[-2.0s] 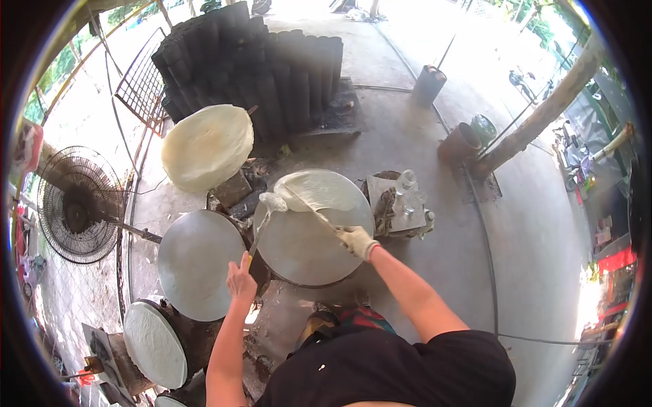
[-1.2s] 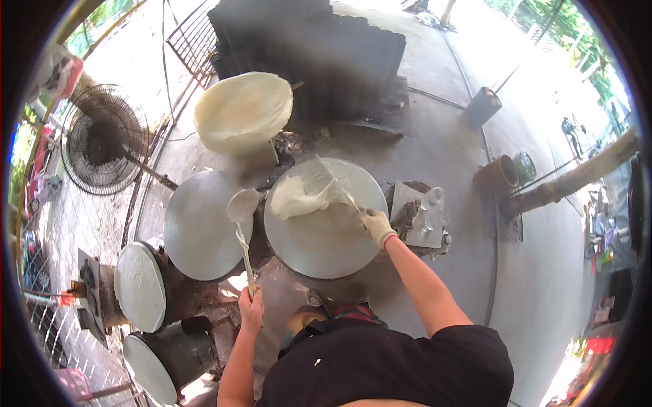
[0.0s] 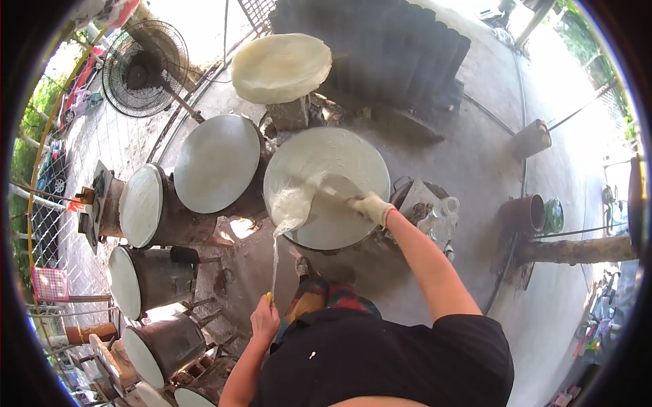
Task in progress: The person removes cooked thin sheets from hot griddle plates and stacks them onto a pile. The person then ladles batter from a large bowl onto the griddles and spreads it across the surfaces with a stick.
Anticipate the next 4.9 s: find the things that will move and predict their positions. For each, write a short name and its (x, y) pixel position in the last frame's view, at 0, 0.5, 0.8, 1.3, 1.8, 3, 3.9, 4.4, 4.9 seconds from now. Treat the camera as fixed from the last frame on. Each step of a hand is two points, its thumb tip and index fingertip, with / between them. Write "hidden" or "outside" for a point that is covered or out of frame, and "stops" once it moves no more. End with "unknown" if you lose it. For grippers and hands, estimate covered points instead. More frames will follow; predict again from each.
metal ladle with yellow handle: (276, 249) (268, 257) (224, 245) (167, 274) (191, 300) (258, 287) (287, 288) (287, 242) (276, 260)
long flat spreading stick: (341, 197) (343, 242) (266, 264) (297, 258) (299, 272) (346, 242) (355, 221) (363, 249) (335, 231)
left hand: (274, 304)/(270, 298) (255, 304)/(252, 297) (221, 299)/(223, 293) (179, 317)/(181, 314) (204, 338)/(206, 333) (252, 329)/(255, 322) (281, 320)/(286, 317) (296, 281)/(291, 278) (273, 301)/(275, 299)
right hand: (349, 201)/(349, 203) (354, 257)/(351, 252) (265, 270)/(265, 268) (290, 262)/(292, 262) (303, 293)/(305, 291) (352, 270)/(352, 259) (364, 232)/(362, 228) (362, 263)/(359, 262) (347, 255)/(345, 249)

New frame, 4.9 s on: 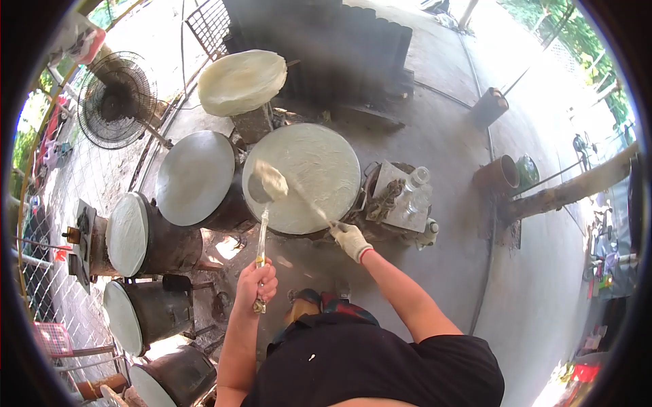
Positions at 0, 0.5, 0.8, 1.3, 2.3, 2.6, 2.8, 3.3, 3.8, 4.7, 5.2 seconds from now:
metal ladle with yellow handle: (264, 224) (160, 173) (181, 157) (164, 154) (140, 177) (136, 191) (130, 195) (134, 211) (156, 231) (147, 245) (97, 279)
long flat spreading stick: (315, 208) (264, 183) (218, 182) (204, 171) (177, 163) (183, 159) (168, 170) (174, 160) (169, 180) (198, 208) (161, 248)
left hand: (267, 266)/(269, 264) (167, 216)/(168, 212) (180, 184)/(180, 182) (155, 181)/(157, 176) (128, 208)/(130, 195) (128, 226)/(127, 213) (129, 223)/(126, 215) (144, 234)/(144, 233) (160, 262)/(158, 258) (153, 281)/(150, 274) (114, 307)/(115, 303)
right hand: (332, 227)/(329, 223) (266, 201)/(268, 192) (214, 195)/(220, 191) (199, 185)/(206, 184) (178, 176)/(184, 174) (180, 162)/(187, 163) (177, 172)/(180, 174) (179, 157)/(183, 162) (180, 172)/(186, 176) (201, 215)/(202, 217) (158, 258)/(166, 260)

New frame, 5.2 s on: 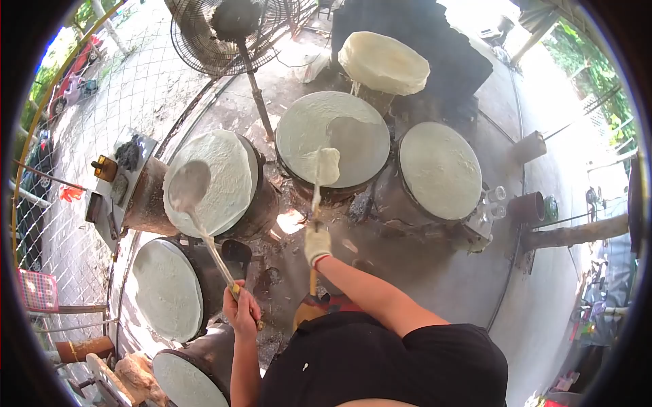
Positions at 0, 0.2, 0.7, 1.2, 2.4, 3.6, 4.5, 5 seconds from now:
metal ladle with yellow handle: (207, 240) (208, 259) (248, 258) (353, 198) (323, 188) (341, 165) (267, 241) (166, 349)
long flat spreading stick: (316, 209) (326, 206) (357, 205) (396, 180) (396, 164) (400, 169) (317, 189) (139, 248)
left hand: (243, 291)/(243, 283) (236, 307)/(240, 299) (273, 301)/(273, 294) (375, 249)/(375, 242) (333, 236)/(335, 229) (361, 195)/(357, 198) (296, 271)/(297, 270) (184, 358)/(184, 355)
right hand: (313, 220)/(313, 224) (322, 213)/(324, 217) (355, 209)/(353, 211) (407, 192)/(403, 193) (394, 168)/(392, 165) (403, 175)/(397, 178) (328, 207)/(323, 203) (149, 254)/(155, 249)

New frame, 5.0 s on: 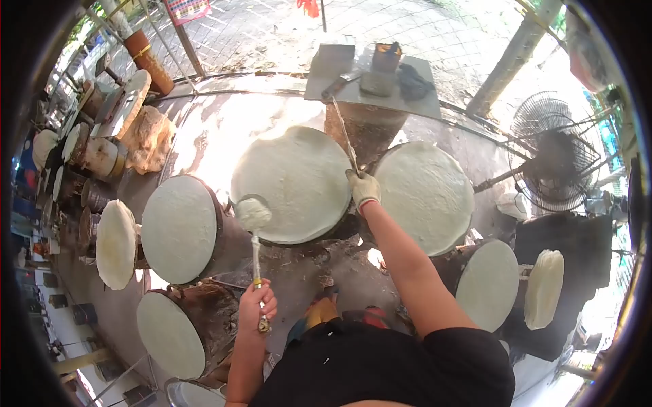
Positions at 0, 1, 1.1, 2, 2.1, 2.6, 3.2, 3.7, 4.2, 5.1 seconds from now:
metal ladle with yellow handle: (256, 251) (328, 201) (334, 202) (455, 269) (470, 276) (480, 297) outside outside outside outside
long flat spreading stick: (350, 155) (484, 213) (478, 225) (584, 287) (592, 292) (556, 281) (313, 350) outside outside (223, 400)
thin round cooked sheet: (292, 184) (421, 197) (420, 197) (578, 296) (586, 278) (544, 290) stops
thin round cooked sheet: (423, 197) (423, 197) (397, 241) (581, 316) (590, 296) hidden hidden hidden hidden hidden
left hand: (264, 284)/(267, 283) (316, 235)/(323, 233) (320, 237)/(326, 234) (441, 292)/(445, 292) (456, 299)/(460, 297) (468, 325)/(470, 322) outside outside outside outside
right hand: (352, 175)/(356, 176) (474, 229)/(477, 234) (466, 232)/(468, 237) (599, 301)/(599, 299) (591, 301)/(590, 300) (554, 291)/(554, 292) (347, 359)/(337, 351) outside/(209, 405) outside (248, 406)/(238, 397)

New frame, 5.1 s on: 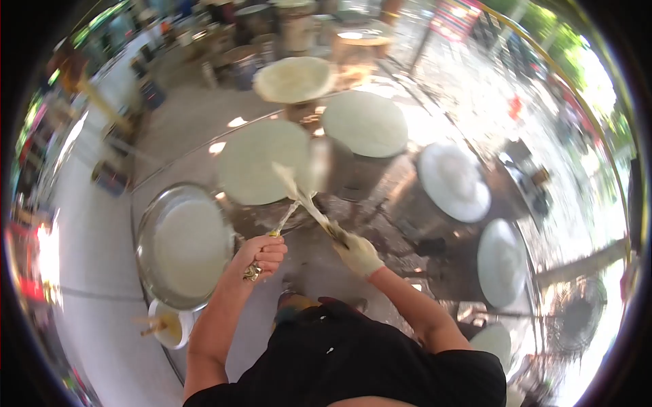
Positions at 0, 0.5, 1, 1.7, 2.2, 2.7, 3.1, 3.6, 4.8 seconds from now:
metal ladle with yellow handle: (288, 214) (520, 269) (521, 277) (528, 240) (526, 229) (512, 221) (509, 221) (510, 213) (495, 257)
long flat spreading stick: (320, 218) (483, 284) (504, 309) (520, 287) (520, 268) (525, 267) (525, 277) (524, 254) (510, 281)
left hand: (279, 237)/(267, 243) (502, 282)/(501, 279) (506, 279)/(506, 277) (514, 235)/(516, 233) (508, 216)/(518, 218) (496, 206)/(505, 210) (491, 214)/(499, 212) (498, 231)/(493, 230) (475, 265)/(476, 260)
right hand: (338, 244)/(335, 230) (481, 316)/(481, 308) (500, 311)/(499, 313) (520, 286)/(516, 286) (517, 273)/(514, 273) (523, 277)/(520, 275) (524, 280)/(520, 279) (525, 267)/(519, 270) (511, 297)/(506, 296)

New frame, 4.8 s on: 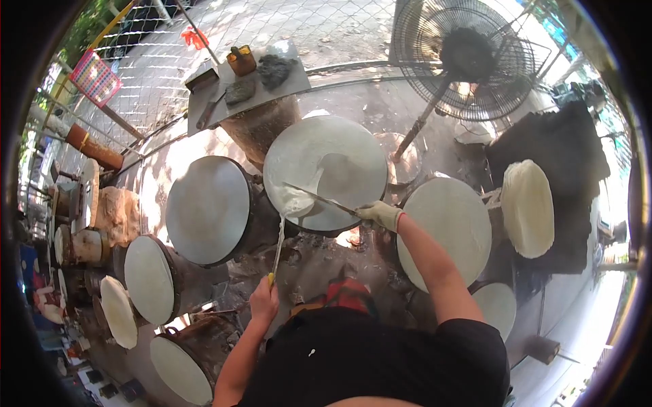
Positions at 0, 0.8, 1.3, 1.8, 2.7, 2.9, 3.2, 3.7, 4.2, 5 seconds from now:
metal ladle with yellow handle: (281, 236) (168, 271) (185, 285) (256, 276) (259, 256) (259, 255) (284, 253) (290, 261) (303, 216) (191, 234)
long flat spreading stick: (334, 205) (277, 242) (323, 237) (351, 244) (360, 216) (363, 214) (357, 203) (362, 178) (326, 226) (304, 213)
left hand: (275, 286)/(270, 279) (183, 309)/(184, 305) (203, 324)/(203, 320) (266, 327)/(270, 321) (251, 300)/(258, 295) (252, 296)/(258, 291) (276, 296)/(280, 291) (289, 287)/(287, 293) (319, 246)/(316, 249) (214, 284)/(212, 281)
right hand: (357, 212)/(355, 212) (274, 252)/(280, 249) (313, 255)/(315, 255) (362, 267)/(363, 267) (362, 229)/(363, 221) (359, 225)/(359, 222) (362, 223)/(361, 216) (370, 194)/(370, 191) (335, 247)/(331, 249) (315, 238)/(314, 229)

